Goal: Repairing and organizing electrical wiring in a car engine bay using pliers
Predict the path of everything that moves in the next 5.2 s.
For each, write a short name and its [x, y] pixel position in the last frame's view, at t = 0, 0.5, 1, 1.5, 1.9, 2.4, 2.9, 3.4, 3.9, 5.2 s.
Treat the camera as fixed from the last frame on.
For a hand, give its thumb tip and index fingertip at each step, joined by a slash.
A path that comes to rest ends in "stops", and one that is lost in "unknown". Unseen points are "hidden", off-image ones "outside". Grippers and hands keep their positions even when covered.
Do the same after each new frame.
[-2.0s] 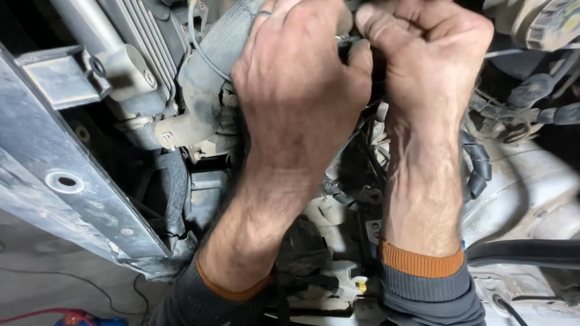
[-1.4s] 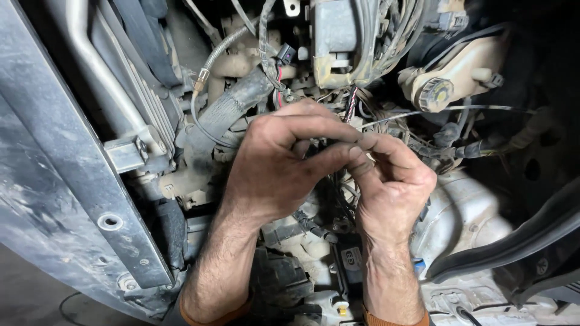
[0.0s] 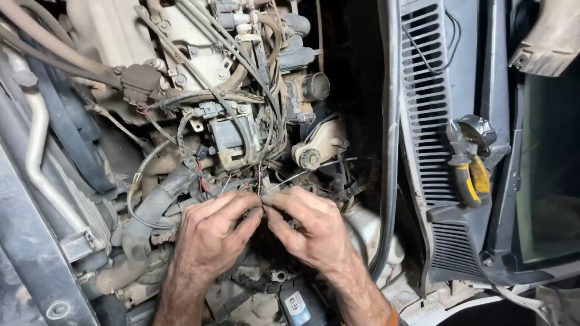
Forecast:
thin white wire: [225, 185] [224, 196] [223, 206] [235, 213] [198, 214] [205, 231] [217, 239] [222, 242] [217, 241] [229, 229]
left hand: [260, 205]/[260, 200] [257, 210]/[262, 202] [162, 197]/[205, 176] [92, 224]/[171, 145] outside outside [217, 308]/[209, 278] [246, 292]/[237, 288] [241, 286]/[234, 295] [228, 303]/[228, 287]
right hand: [270, 207]/[267, 193] [272, 212]/[276, 206] [279, 206]/[285, 200] [280, 202]/[284, 202] [260, 220]/[269, 213] [274, 219]/[279, 212] [274, 274]/[274, 265] [273, 284]/[274, 257] [269, 288]/[272, 273] [452, 159]/[468, 161]

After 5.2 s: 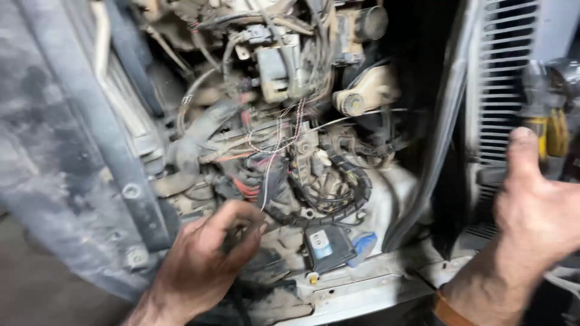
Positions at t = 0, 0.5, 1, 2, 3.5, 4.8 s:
yellow-handled cutting pliers: [542, 118] [443, 192] [352, 260] [258, 266] [291, 225] [256, 251]
thin white wire: [270, 165] [242, 180] [249, 193] [254, 194] [296, 178] [265, 187]
left hand: [261, 231]/[261, 218] [171, 225]/[175, 219] [181, 261]/[188, 258] [229, 277]/[233, 278] [254, 236]/[251, 231] [225, 259]/[228, 255]

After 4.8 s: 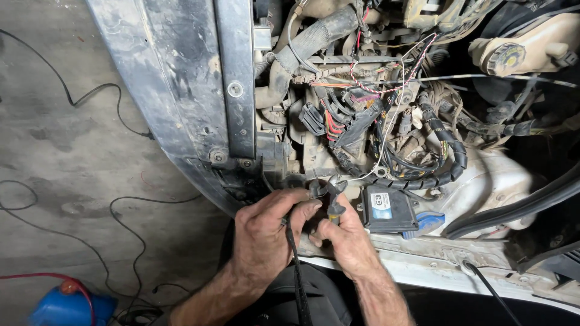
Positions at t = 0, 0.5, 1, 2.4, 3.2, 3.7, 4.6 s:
yellow-handled cutting pliers: [333, 203] [329, 202] [325, 205] [327, 212] [326, 217] [325, 208] [352, 203]
thin white wire: [388, 136] [386, 133] [377, 127] [360, 127] [360, 126] [359, 121] [408, 130]
left hand: [311, 202]/[314, 198] [311, 203]/[309, 189] [314, 219]/[303, 194] [310, 225]/[295, 210] [318, 225]/[297, 210] [315, 212]/[295, 192] [330, 220]/[326, 215]
right hand: [319, 234]/[312, 205] [319, 225]/[312, 177] [311, 214]/[309, 193] [308, 218]/[301, 191] [312, 210]/[307, 207] [316, 224]/[307, 225] [344, 226]/[339, 223]

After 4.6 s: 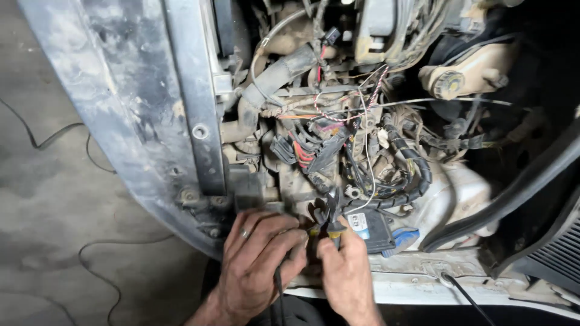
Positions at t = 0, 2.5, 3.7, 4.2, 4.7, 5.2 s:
thin white wire: [366, 154] [343, 111] [296, 109] stops
thick black spiral-wrapped harness: [415, 193] [415, 193] [415, 193] [446, 196] [413, 217] [424, 217]
thin black-wrapped bundle of yellow wires: [355, 172] [355, 172] [382, 160] [380, 147] [367, 166] [367, 166]
black fuse box with red wires: [322, 147] [322, 147] [332, 137] [323, 134] [303, 160] [310, 165]
left hand: [305, 238]/[301, 234] [324, 129]/[319, 117] [366, 161]/[379, 144] [367, 180]/[369, 178] [329, 224]/[330, 220] [320, 222]/[337, 207]
right hand: [322, 245]/[318, 243] [524, 220]/[506, 211] [390, 197]/[392, 180] [403, 229]/[398, 195] [400, 222]/[392, 203] [423, 214]/[428, 202]

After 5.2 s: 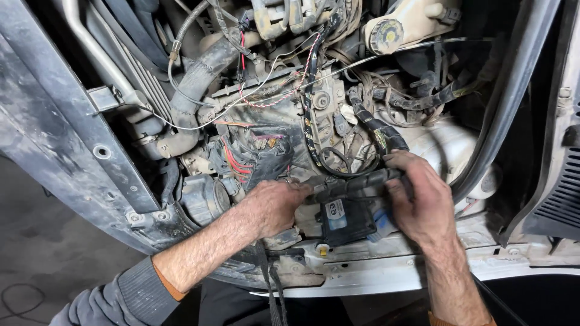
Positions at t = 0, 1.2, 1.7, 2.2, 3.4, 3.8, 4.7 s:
thick black spiral-wrapped harness: [362, 183] [311, 77] stops
thin black-wrapped bundle of yellow wires: [312, 145] [303, 156] [330, 160] [345, 144] [289, 118] hidden hidden
black fuse box with red wires: [260, 158] [251, 148] stops
dusty tape-wrapped harness branch: [435, 100] [435, 100] [435, 100] [435, 100] [435, 100] [434, 106] [433, 118]
left hand: [287, 211]/[306, 192] [293, 237]/[300, 221] [262, 239]/[271, 227] [324, 196]/[323, 171] [361, 129]/[370, 115] [387, 128]/[389, 114] [397, 133]/[396, 124]
right hand: [387, 177]/[387, 162] [326, 194]/[328, 178] [356, 195]/[362, 184] [383, 166]/[395, 152] [317, 219]/[309, 200] [328, 220]/[319, 205] [336, 207]/[333, 194]

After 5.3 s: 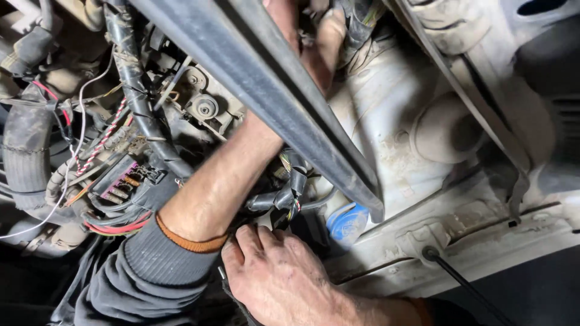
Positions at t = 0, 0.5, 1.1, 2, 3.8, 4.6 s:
dusty tape-wrapped harness branch: [355, 32] [351, 32] [352, 26] [361, 25] [367, 24] [363, 45]
left hand: [345, 56]/[345, 38] [364, 43]/[360, 14] [382, 19]/outside [390, 30]/outside [362, 21]/[389, 5] [377, 33]/outside
right hand: [244, 264]/[239, 246] [240, 263]/[243, 257] [245, 278]/[244, 264] [244, 268]/[244, 254] [245, 272]/[237, 249] [250, 274]/[251, 269]

